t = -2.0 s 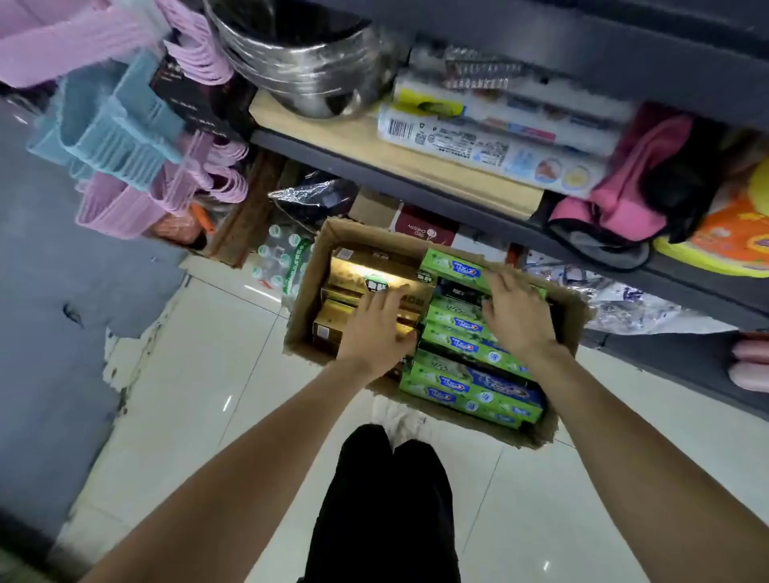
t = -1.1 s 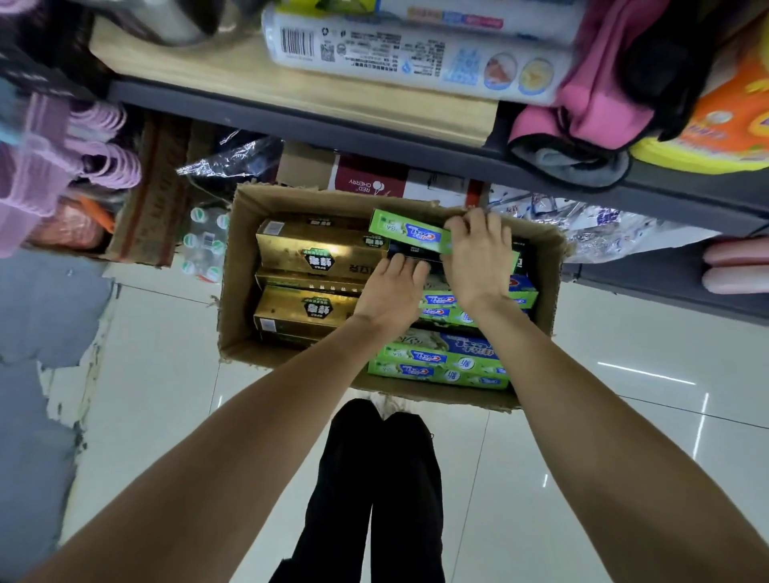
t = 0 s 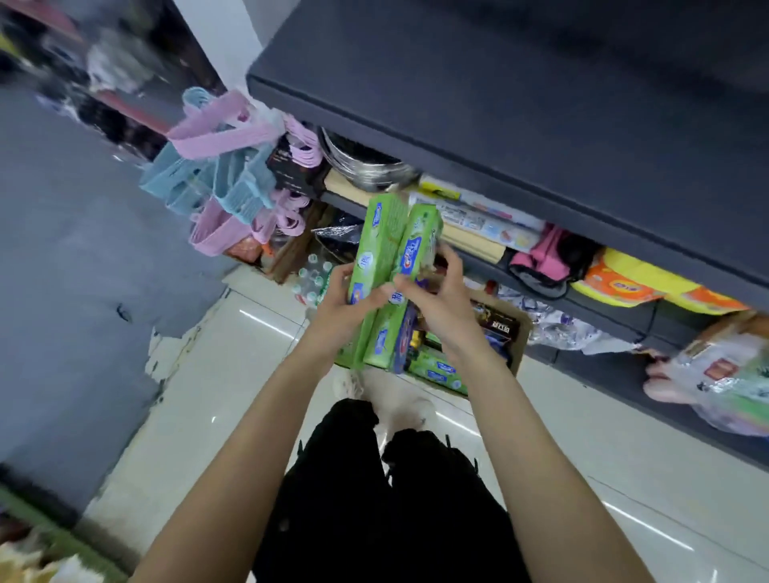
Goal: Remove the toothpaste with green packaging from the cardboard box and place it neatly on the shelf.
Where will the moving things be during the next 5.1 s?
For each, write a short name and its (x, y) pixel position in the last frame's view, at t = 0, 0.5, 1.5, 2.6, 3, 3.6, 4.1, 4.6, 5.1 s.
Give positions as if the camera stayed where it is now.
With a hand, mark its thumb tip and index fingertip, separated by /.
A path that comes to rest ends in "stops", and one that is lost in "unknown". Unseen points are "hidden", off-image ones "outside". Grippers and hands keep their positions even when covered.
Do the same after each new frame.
green Crest toothpaste box: (404, 286) (263, 203) (360, 3) outside stops
green Crest toothpaste box: (373, 276) (141, 130) (204, 20) (319, 11) outside outside stops
green Crest toothpaste box: (465, 346) (465, 346) (465, 346) (465, 346) (465, 346) (465, 346) (465, 346) (465, 346) (502, 339)
green Crest toothpaste box: (442, 364) (442, 364) (442, 364) (442, 364) (442, 364) (442, 364) (442, 364) (442, 364) (458, 360)
left hand: (400, 292)/(374, 274) (240, 235)/(235, 171) (222, 30)/(232, 56) (313, 45)/(314, 11) (311, 31)/(309, 39) (283, 63)/(288, 60) (385, 315)/(389, 305) (439, 364)/(445, 342) (429, 372)/(434, 346)
right hand: (393, 274)/(432, 241) (299, 172)/(305, 111) (396, 18)/outside (355, 24)/(389, 3) (338, 31)/outside (348, 59)/(345, 29) (466, 345)/(469, 324) (466, 353)/(473, 331) (490, 345)/(503, 337)

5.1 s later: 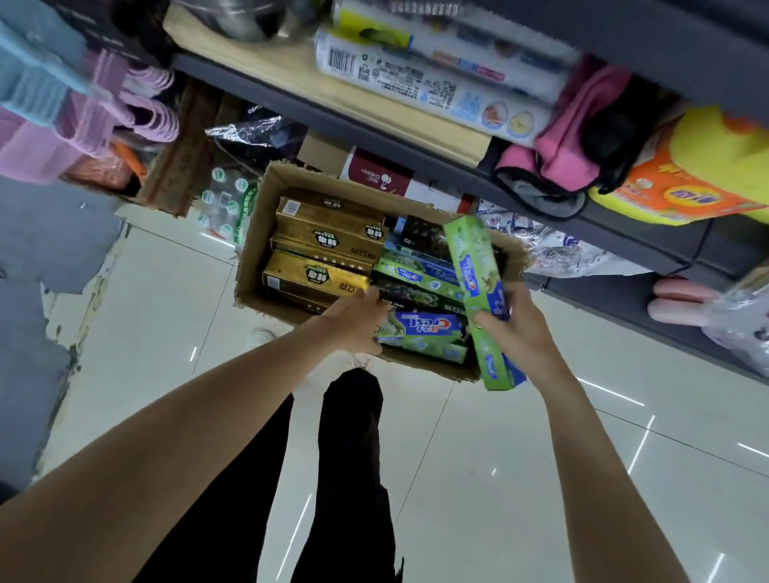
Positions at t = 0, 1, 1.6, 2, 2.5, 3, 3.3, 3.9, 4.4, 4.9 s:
green Crest toothpaste box: (484, 303) outside outside outside stops
green Crest toothpaste box: (421, 325) outside outside outside outside outside stops
green Crest toothpaste box: (421, 278) (421, 278) (421, 278) (421, 278) (421, 278) (421, 278) (421, 278) (421, 278) (433, 301) (548, 297)
green Crest toothpaste box: (423, 349) (423, 349) (423, 349) (423, 349) (423, 349) (423, 349) (423, 349) (423, 349) (430, 353) (359, 240)
left hand: (378, 346)/(386, 304) outside outside unknown

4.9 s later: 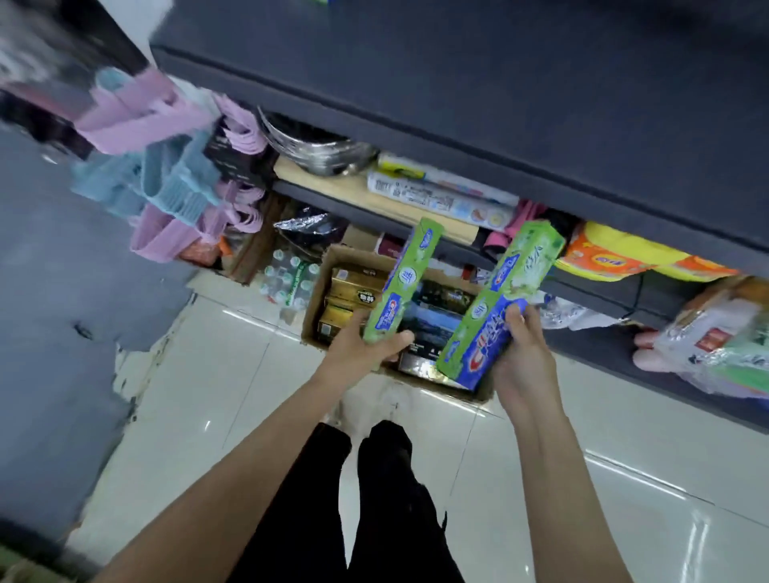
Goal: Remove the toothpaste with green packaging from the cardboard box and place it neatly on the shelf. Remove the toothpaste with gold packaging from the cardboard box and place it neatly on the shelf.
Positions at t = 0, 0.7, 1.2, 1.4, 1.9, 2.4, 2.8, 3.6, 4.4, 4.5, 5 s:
green Crest toothpaste box: (502, 303) (228, 165) outside outside outside stops
green Crest toothpaste box: (404, 280) (195, 125) outside outside outside outside outside stops
gold toothpaste box: (359, 292) (359, 292) (359, 292) (359, 292) (359, 292) (359, 292) (359, 292) (359, 292) (420, 297) (429, 296) (439, 275)
gold toothpaste box: (341, 319) (341, 319) (341, 319) (341, 319) (341, 319) (341, 319) (341, 319) (341, 319) (357, 313) (349, 311) (324, 251)
left hand: (409, 335)/(386, 319) (172, 225)/(156, 165) (16, 3)/(39, 15) outside (141, 13)/outside (208, 89)/(199, 45) (200, 81)/(211, 78) (360, 332)/(360, 305) (349, 319)/(344, 304) (340, 309)/(332, 299) (335, 267)/(328, 247)
right hand: (505, 308)/(501, 294) (252, 94)/(245, 45) outside outside outside (312, 7)/outside (275, 135)/(274, 132) (396, 304)/(396, 277) (423, 303)/(455, 285) (437, 298)/(472, 285) (474, 225)/(521, 219)

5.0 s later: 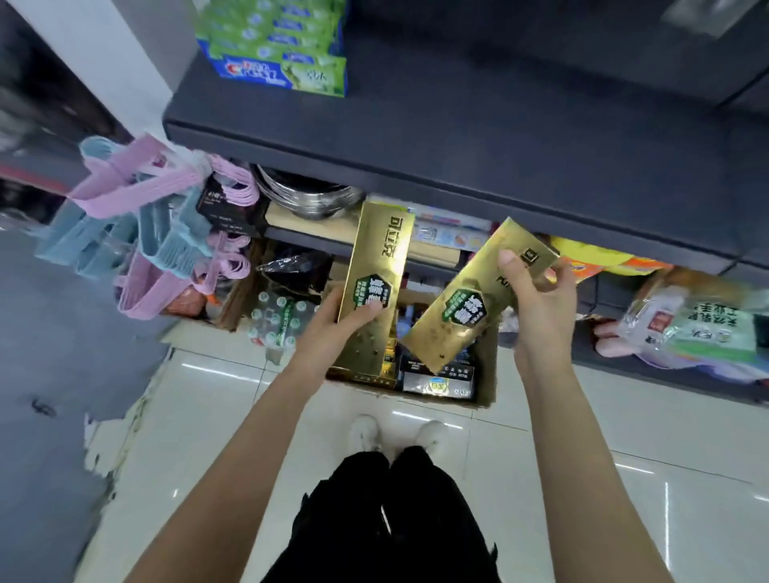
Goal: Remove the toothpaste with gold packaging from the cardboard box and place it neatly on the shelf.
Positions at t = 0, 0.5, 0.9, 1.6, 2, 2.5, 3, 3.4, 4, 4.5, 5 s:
gold toothpaste box: (478, 297) (531, 275) (625, 153) (550, 77) (573, 53) stops
gold toothpaste box: (374, 288) (460, 246) (498, 224) (475, 177) (533, 154) (556, 109) (561, 69) stops
gold toothpaste box: (363, 307) (363, 307) (363, 307) (363, 307) (363, 307) (363, 307) (363, 307) (363, 307) (363, 308) (412, 330) (418, 336)
gold toothpaste box: (360, 329) (360, 329) (360, 329) (360, 329) (360, 329) (360, 329) (360, 329) (360, 329) (360, 329) (367, 335) (362, 352)
left hand: (385, 301)/(369, 285) (536, 265)/(452, 248) (545, 227)/(499, 230) (512, 178)/(473, 177) (561, 168)/(532, 162) (541, 203)/(525, 173) (449, 300)/(447, 295) (362, 355)/(354, 333) (358, 341)/(358, 317) (355, 342)/(361, 313) (356, 368)/(351, 334)
right hand: (499, 255)/(527, 245) (525, 234)/(557, 196) (586, 168)/(573, 122) (592, 106)/(572, 58) (568, 178)/(563, 151) (597, 128)/(585, 97) (491, 282)/(480, 281) (409, 335)/(401, 318) (383, 319)/(384, 302) (435, 357)/(433, 334) (404, 329)/(383, 338)

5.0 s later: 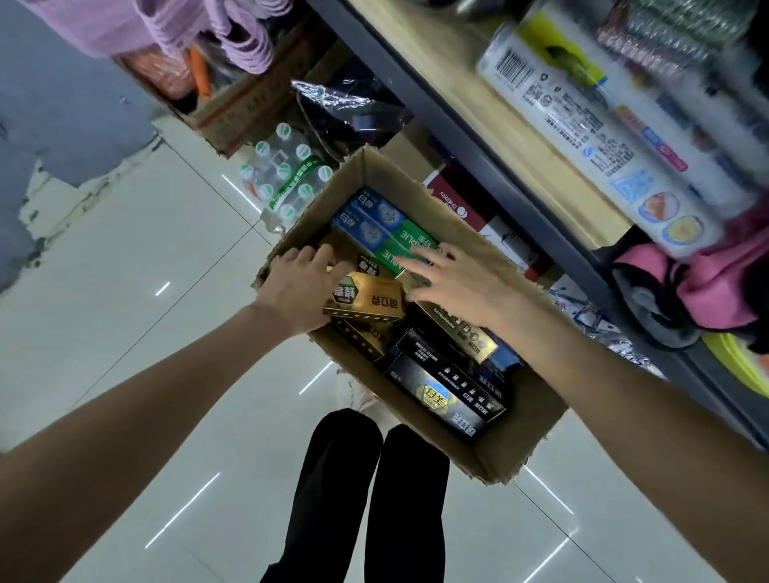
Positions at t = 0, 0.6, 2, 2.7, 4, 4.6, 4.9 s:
gold toothpaste box: (454, 322) (470, 327) hidden hidden hidden hidden hidden
gold toothpaste box: (351, 296) (351, 276) hidden hidden hidden hidden hidden
gold toothpaste box: (357, 338) (357, 338) (357, 338) (357, 338) (357, 338) (357, 338) (362, 313)
left hand: (332, 311)/(355, 255) (344, 306)/(339, 242) unknown
right hand: (440, 297)/(399, 289) (486, 282)/(447, 284) unknown

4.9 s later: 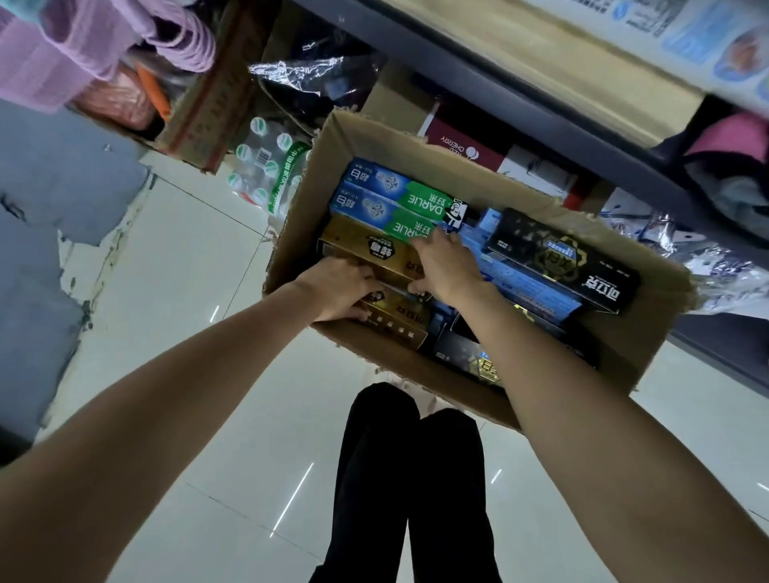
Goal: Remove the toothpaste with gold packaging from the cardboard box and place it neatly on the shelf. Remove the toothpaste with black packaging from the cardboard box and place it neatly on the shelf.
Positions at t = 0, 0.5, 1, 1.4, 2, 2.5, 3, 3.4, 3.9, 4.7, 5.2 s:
gold toothpaste box: (377, 249) (377, 257) (581, 327) hidden hidden hidden hidden hidden hidden hidden hidden
gold toothpaste box: (379, 308) (370, 324) (372, 311) hidden hidden hidden hidden hidden hidden hidden hidden
left hand: (374, 309)/(385, 278) (383, 335)/(385, 288) (427, 281)/(366, 257) unknown
right hand: (411, 286)/(414, 241) (393, 296)/(412, 253) (541, 353)/(577, 327) unknown

